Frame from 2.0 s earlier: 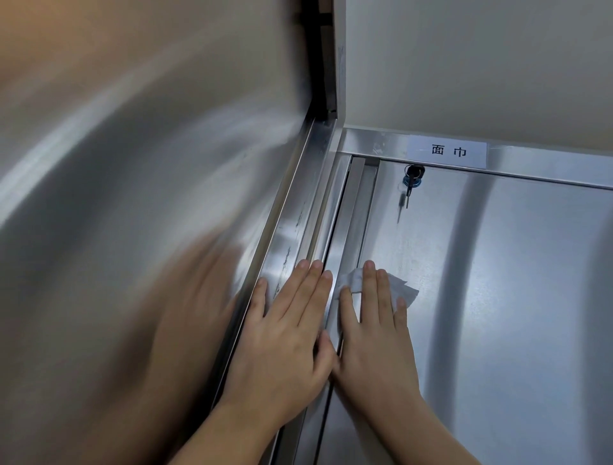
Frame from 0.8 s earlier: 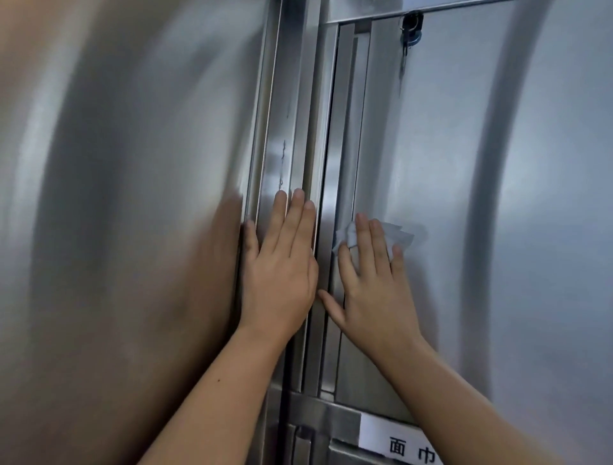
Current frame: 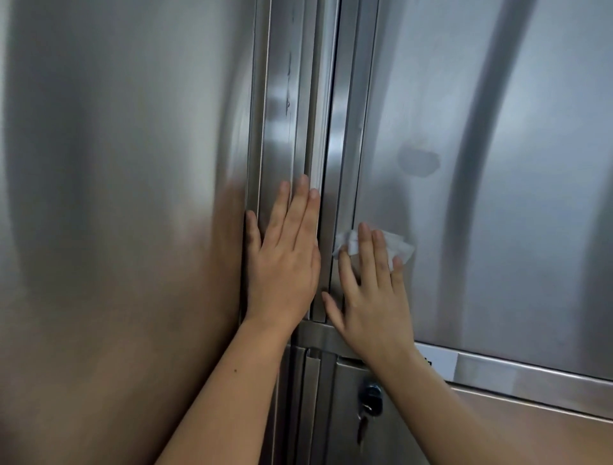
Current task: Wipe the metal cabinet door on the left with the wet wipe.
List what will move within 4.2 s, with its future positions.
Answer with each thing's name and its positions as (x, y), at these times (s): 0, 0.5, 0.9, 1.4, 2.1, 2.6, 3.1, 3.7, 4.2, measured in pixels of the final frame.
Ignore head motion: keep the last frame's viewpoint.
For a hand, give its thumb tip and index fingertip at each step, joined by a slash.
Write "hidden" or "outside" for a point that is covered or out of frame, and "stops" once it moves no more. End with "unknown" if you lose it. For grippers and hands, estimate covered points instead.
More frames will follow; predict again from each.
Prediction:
white wet wipe: (373, 247) (371, 284) (367, 311) (368, 317) (366, 286) (367, 287) (363, 303) (369, 301) (380, 250)
left hand: (307, 232)/(308, 185) (306, 239)/(308, 191) (306, 241)/(308, 193) (305, 241)/(308, 193) (307, 243)/(310, 193) (306, 244)/(309, 194) (304, 245)/(308, 195) (303, 244)/(307, 195) (304, 249)/(307, 198)
right hand: (332, 287)/(355, 244) (328, 322)/(350, 281) (326, 357)/(346, 312) (328, 358)/(344, 302) (335, 324)/(343, 286) (335, 325)/(343, 288) (336, 345)/(342, 309) (349, 341)/(348, 298) (358, 293)/(357, 249)

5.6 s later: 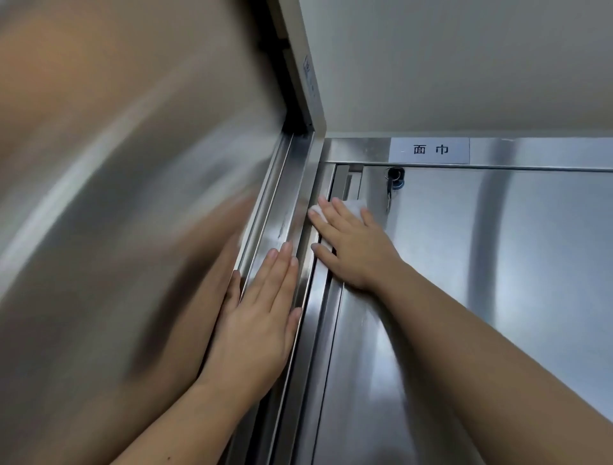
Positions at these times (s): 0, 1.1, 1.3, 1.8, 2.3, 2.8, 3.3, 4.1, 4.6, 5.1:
white wet wipe: (339, 211) (358, 176) (355, 183) (350, 200) (346, 215) (345, 225) (345, 231) (337, 304) (330, 352) (320, 389)
left hand: (295, 303)/(289, 261) (292, 306)/(289, 262) (292, 307)/(289, 263) (291, 309)/(287, 265) (287, 317)/(287, 267) (286, 320)/(287, 269) (287, 324)/(285, 269) (277, 360)/(271, 304) (259, 447)/(248, 376) outside/(237, 422)
right hand: (314, 240)/(310, 201) (317, 195)/(331, 160) (318, 209)/(330, 170) (313, 233)/(323, 191) (306, 253)/(321, 204) (304, 267)/(318, 217) (307, 273)/(320, 221) (303, 368)/(310, 302) (288, 421)/(299, 346) (277, 457)/(295, 381)

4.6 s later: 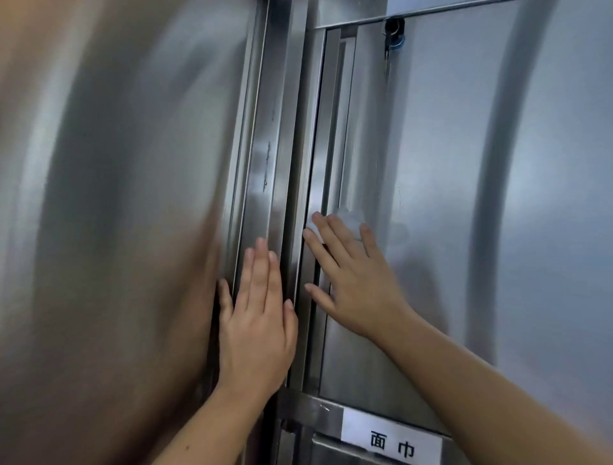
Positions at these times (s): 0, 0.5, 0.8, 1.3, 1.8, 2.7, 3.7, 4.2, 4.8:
white wet wipe: (335, 225) (330, 257) (327, 287) (317, 347) (314, 356) (309, 451) (310, 454) (311, 448) (308, 449)
left hand: (283, 298)/(266, 250) (275, 335)/(263, 284) (268, 361)/(260, 305) (263, 402)/(253, 343) (261, 441)/(251, 380) outside/(245, 437) outside outside outside
right hand: (305, 280)/(308, 224) (300, 307)/(308, 253) (305, 341)/(306, 290) (293, 405)/(295, 351) (284, 417)/(287, 355) outside/(282, 439) outside/(286, 443) outside/(287, 439) outside/(289, 449)

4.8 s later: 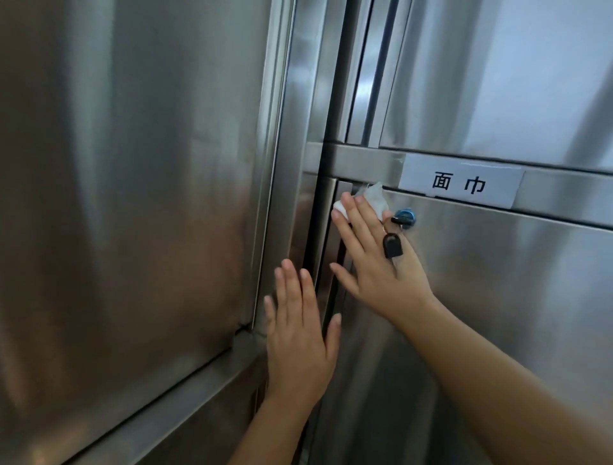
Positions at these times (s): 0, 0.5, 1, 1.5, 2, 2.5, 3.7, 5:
white wet wipe: (362, 204) (364, 213) (360, 252) (355, 296) (346, 339) (341, 360) (320, 442) (324, 416)
left hand: (334, 310)/(301, 269) (333, 316)/(301, 273) (341, 343)/(305, 296) (336, 385)/(309, 335) (327, 424)/(304, 370) (322, 444)/(303, 392) outside/(292, 446) outside/(290, 447)
right hand: (334, 257)/(343, 204) (327, 262)/(336, 208) (328, 287)/(331, 239) (325, 337)/(331, 284) (327, 378)/(327, 331) (324, 404)/(328, 358) outside/(310, 449) outside/(316, 423)

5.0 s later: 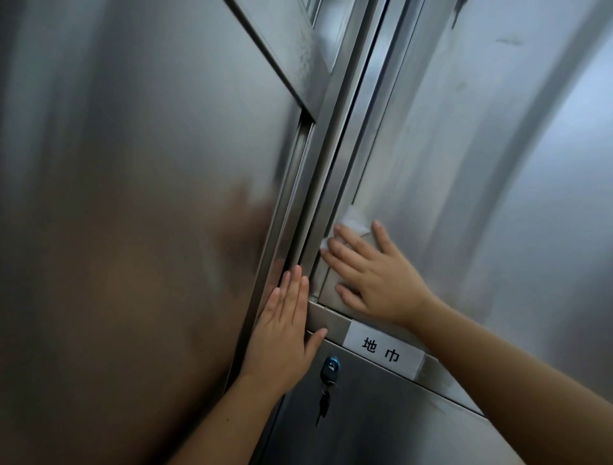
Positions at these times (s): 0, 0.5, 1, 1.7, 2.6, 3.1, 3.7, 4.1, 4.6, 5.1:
white wet wipe: (347, 230) (337, 257) (392, 111) (395, 106) (409, 72) (381, 140) (376, 167) (387, 133) (387, 131) (400, 84)
left hand: (324, 313)/(296, 281) (327, 310)/(299, 288) (357, 229)/(333, 202) (369, 222)/(343, 201) (364, 225)/(340, 193) (362, 226)/(336, 195) (363, 228)/(340, 197) (364, 228)/(340, 190) (372, 225)/(345, 167) (395, 176)/(360, 125)
right hand: (339, 281)/(331, 248) (342, 299)/(323, 273) (370, 160)/(359, 127) (385, 147)/(375, 125) (382, 112)/(375, 77) (374, 185)/(367, 165) (360, 221)/(351, 189) (369, 184)/(366, 151) (374, 175)/(370, 150) (388, 131)/(383, 112)

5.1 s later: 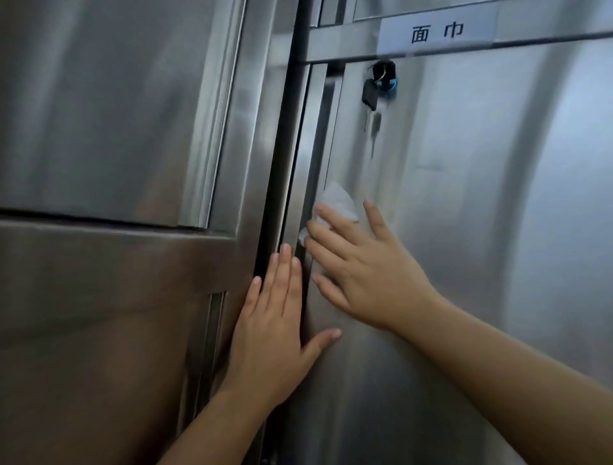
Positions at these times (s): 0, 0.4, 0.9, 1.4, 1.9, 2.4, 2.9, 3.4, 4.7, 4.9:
white wet wipe: (329, 213) (340, 154) (350, 163) (351, 163) (352, 132) (326, 103) (322, 89) (316, 118) (310, 138) (303, 167)
left hand: (337, 321)/(295, 259) (354, 262)/(298, 202) (317, 220)/(294, 140) (272, 197)/(277, 109) (292, 174)/(289, 81) (262, 176)/(273, 94) (256, 177)/(272, 99) (263, 169)/(265, 96) (263, 168)/(258, 111) (271, 133)/(257, 111)
right hand: (321, 269)/(320, 238) (327, 197)/(329, 178) (333, 200)/(329, 165) (319, 212)/(323, 159) (309, 153)/(330, 132) (288, 122)/(306, 98) (291, 107)/(310, 74) (281, 132)/(303, 112) (276, 172)/(300, 125) (270, 206)/(295, 156)

